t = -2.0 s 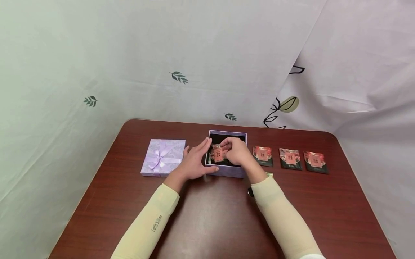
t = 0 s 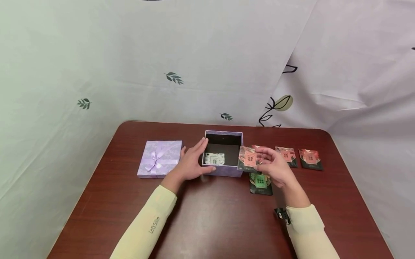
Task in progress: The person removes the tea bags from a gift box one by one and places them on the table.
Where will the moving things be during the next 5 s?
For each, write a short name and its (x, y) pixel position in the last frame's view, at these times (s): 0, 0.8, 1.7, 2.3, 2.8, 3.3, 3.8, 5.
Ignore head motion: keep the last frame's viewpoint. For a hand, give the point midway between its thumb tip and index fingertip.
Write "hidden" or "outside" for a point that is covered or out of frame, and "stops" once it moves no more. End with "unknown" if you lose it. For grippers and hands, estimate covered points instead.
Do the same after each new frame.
red tea bag packet: (250, 159) (266, 171) (284, 180) (287, 183) stops
right hand: (254, 160) (271, 171) (288, 180) (292, 185) (292, 183) (288, 170) (273, 160) (235, 152)

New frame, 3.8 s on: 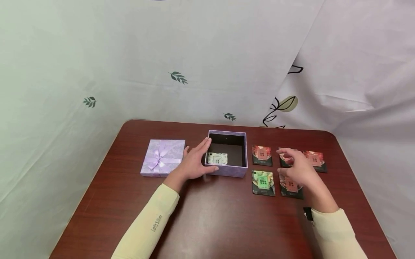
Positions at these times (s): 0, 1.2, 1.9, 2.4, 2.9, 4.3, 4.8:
right hand: (276, 162) (238, 152) (221, 154) (219, 156) (219, 155) (213, 160) (214, 157)

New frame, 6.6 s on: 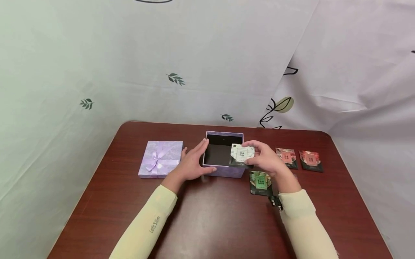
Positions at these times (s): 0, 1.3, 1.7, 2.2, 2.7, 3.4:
white tea bag packet: (242, 155) (282, 170) (298, 176) (312, 182) (316, 185) hidden
right hand: (242, 156) (282, 170) (300, 175) (315, 181) (320, 184) unknown

